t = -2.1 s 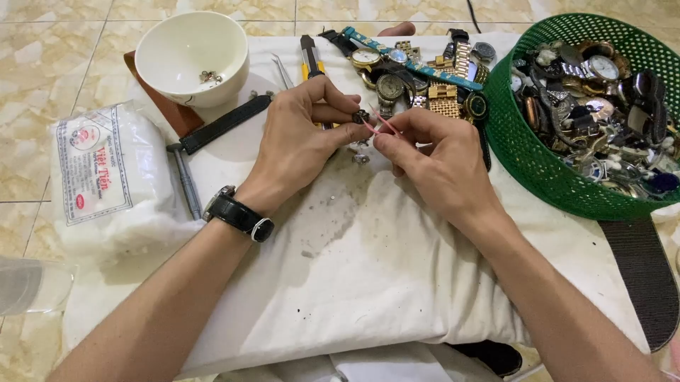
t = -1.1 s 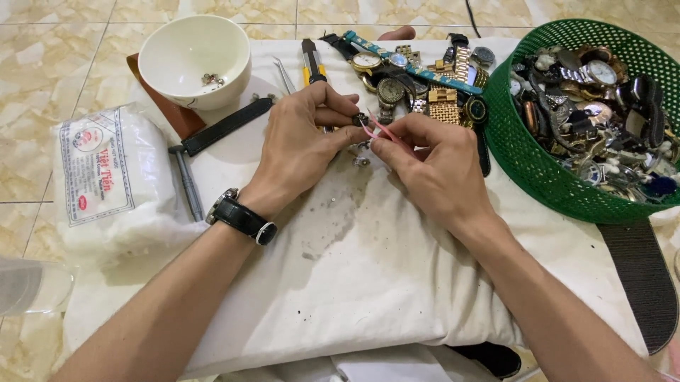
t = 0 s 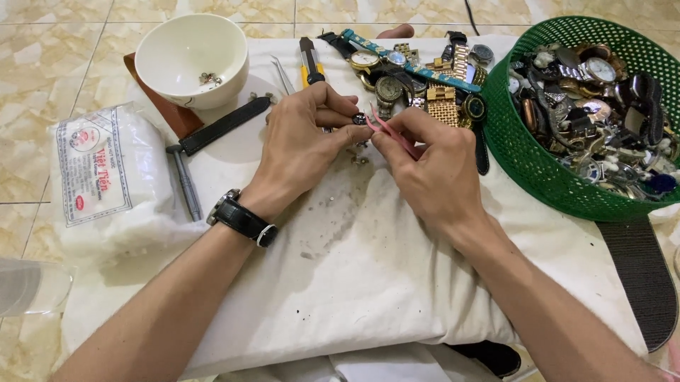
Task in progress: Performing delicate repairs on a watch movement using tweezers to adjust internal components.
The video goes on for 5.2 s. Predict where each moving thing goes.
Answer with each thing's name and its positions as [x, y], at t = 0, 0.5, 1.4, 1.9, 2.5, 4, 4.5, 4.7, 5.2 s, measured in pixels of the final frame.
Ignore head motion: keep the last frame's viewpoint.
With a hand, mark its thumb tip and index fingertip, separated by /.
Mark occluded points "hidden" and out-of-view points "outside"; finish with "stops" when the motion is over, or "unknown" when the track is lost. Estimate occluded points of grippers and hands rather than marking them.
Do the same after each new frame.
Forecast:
pink tweezers: [391, 135] [391, 135] [386, 140] [385, 139] [384, 132] [390, 126] [386, 125] [384, 122] [386, 117]
small dark watch movement: [359, 118] [361, 116] [357, 118] [358, 118] [360, 117] [354, 98] [359, 98] [362, 101] [369, 104]
left hand: [365, 134]/[355, 116] [360, 132]/[358, 113] [363, 132]/[355, 117] [360, 134]/[354, 117] [363, 135]/[356, 117] [366, 109]/[366, 83] [360, 105]/[373, 81] [358, 103]/[374, 86] [362, 104]/[376, 93]
right hand: [377, 137]/[382, 135] [378, 137]/[380, 139] [369, 141]/[375, 147] [369, 142]/[374, 149] [374, 142]/[375, 150] [378, 134]/[375, 138] [376, 130]/[373, 135] stops

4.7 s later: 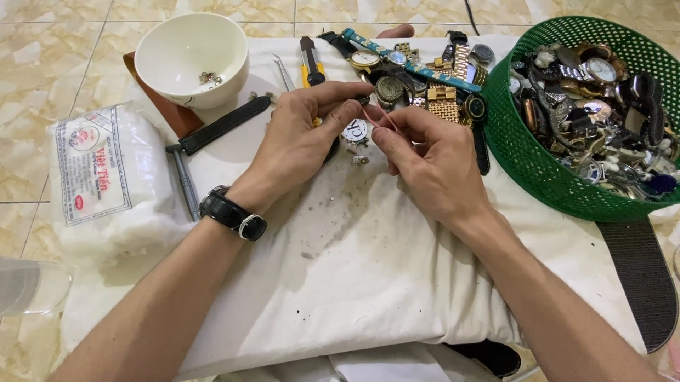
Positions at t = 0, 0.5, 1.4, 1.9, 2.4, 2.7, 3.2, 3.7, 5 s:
left hand: [359, 102]/[375, 85] [363, 103]/[376, 92] [360, 118]/[353, 104] [362, 118]/[357, 106] [361, 119]/[359, 105] stops
right hand: [378, 129]/[373, 131] [379, 129]/[376, 130] [390, 127]/[382, 115] [388, 125]/[382, 119] [388, 127]/[381, 120] [389, 126]/[382, 121] [388, 126]/[381, 121] [387, 133]/[379, 117] [386, 130]/[382, 113]

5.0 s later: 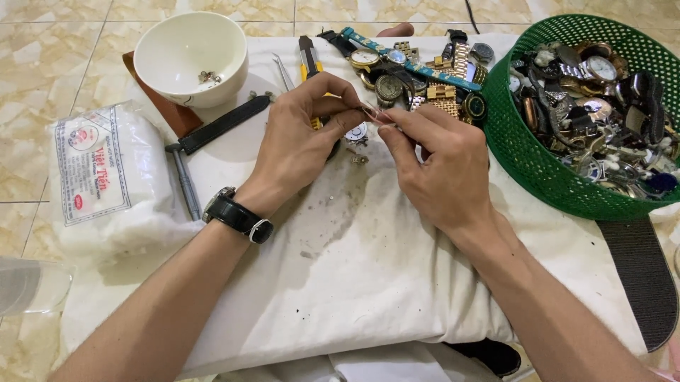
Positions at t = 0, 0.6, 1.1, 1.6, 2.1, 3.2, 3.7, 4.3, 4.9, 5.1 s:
pink tweezers: [381, 119] [381, 120] [385, 112] [390, 112] [391, 108] [382, 118] stops
small dark watch movement: [365, 109] [364, 110] [371, 115] [375, 120] [364, 113] [358, 111] stops
left hand: [357, 121]/[357, 106] [359, 120]/[359, 101] [362, 127]/[363, 117] [369, 138]/[366, 123] [374, 130]/[354, 107] [368, 129]/[358, 106] [370, 129]/[358, 109] [368, 128]/[360, 104] stops
right hand: [385, 128]/[381, 112] [383, 130]/[381, 114] [388, 127]/[380, 114] [386, 129]/[376, 113] [391, 121]/[377, 118] [384, 130]/[379, 123] [384, 128]/[375, 126] [388, 124]/[374, 134] stops

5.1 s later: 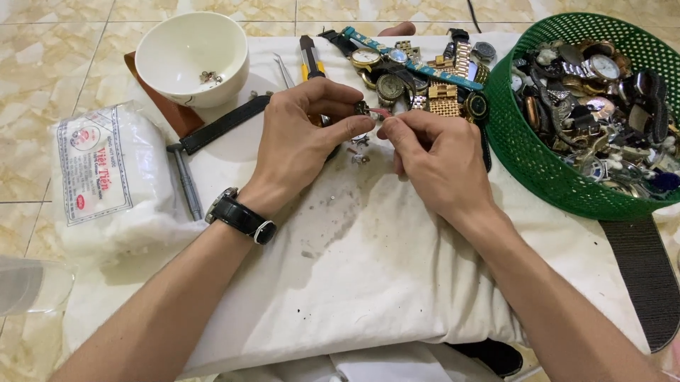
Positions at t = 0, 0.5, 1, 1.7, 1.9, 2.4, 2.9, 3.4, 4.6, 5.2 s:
left hand: [369, 127]/[361, 104] [366, 127]/[362, 103] [362, 127]/[365, 99] [361, 124]/[370, 99] [364, 125]/[373, 99] [363, 122]/[374, 97] [363, 122]/[376, 99] [359, 123]/[378, 101] [365, 129]/[366, 101] [368, 132]/[350, 112]
right hand: [389, 125]/[379, 136] [390, 122]/[380, 147] [391, 123]/[380, 146] [392, 127]/[382, 148] [390, 129]/[380, 153] stops

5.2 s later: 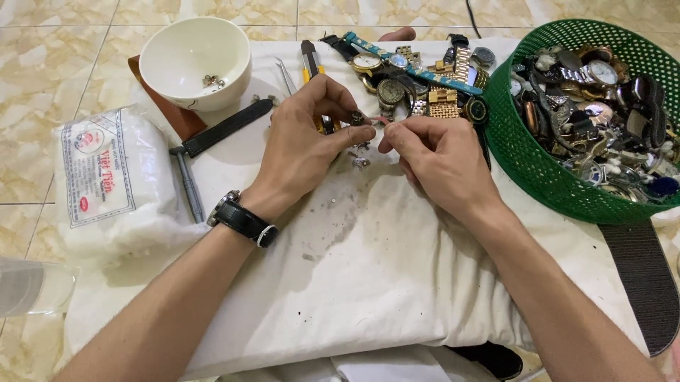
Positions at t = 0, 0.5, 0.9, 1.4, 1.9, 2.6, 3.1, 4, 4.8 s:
left hand: [370, 134]/[352, 114] [372, 135]/[354, 114] [373, 135]/[355, 113] [373, 134]/[356, 112] [372, 134]/[369, 108] [369, 135]/[364, 111] [369, 134]/[362, 109] [371, 134]/[361, 108] [370, 131]/[364, 102]
right hand: [389, 131]/[380, 157] [392, 128]/[383, 155] [391, 128]/[383, 156] [388, 129]/[380, 156] [389, 135]/[378, 144] [390, 130]/[382, 158] stops

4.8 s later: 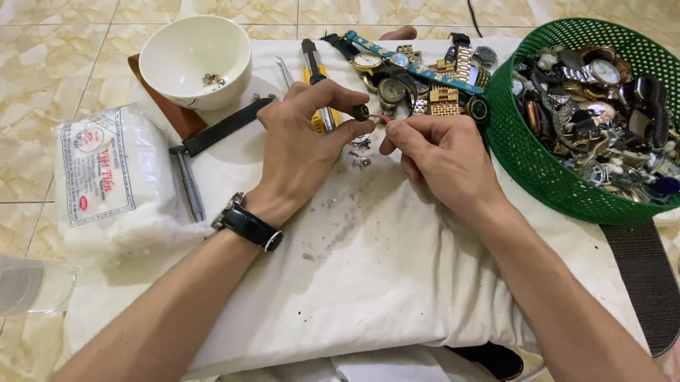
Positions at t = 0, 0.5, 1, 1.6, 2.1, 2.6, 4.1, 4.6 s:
left hand: [370, 130]/[364, 102] [367, 127]/[360, 99] [369, 133]/[360, 105] [370, 132]/[361, 111] [372, 129]/[360, 113] [375, 126]/[355, 116] [376, 132]/[359, 116] [377, 133]/[362, 119]
right hand: [392, 127]/[383, 157] [392, 125]/[382, 153] [391, 129]/[381, 154] [390, 130]/[382, 157] [389, 128]/[384, 158] [391, 129]/[380, 141] [393, 131]/[387, 124] [392, 130]/[385, 126]

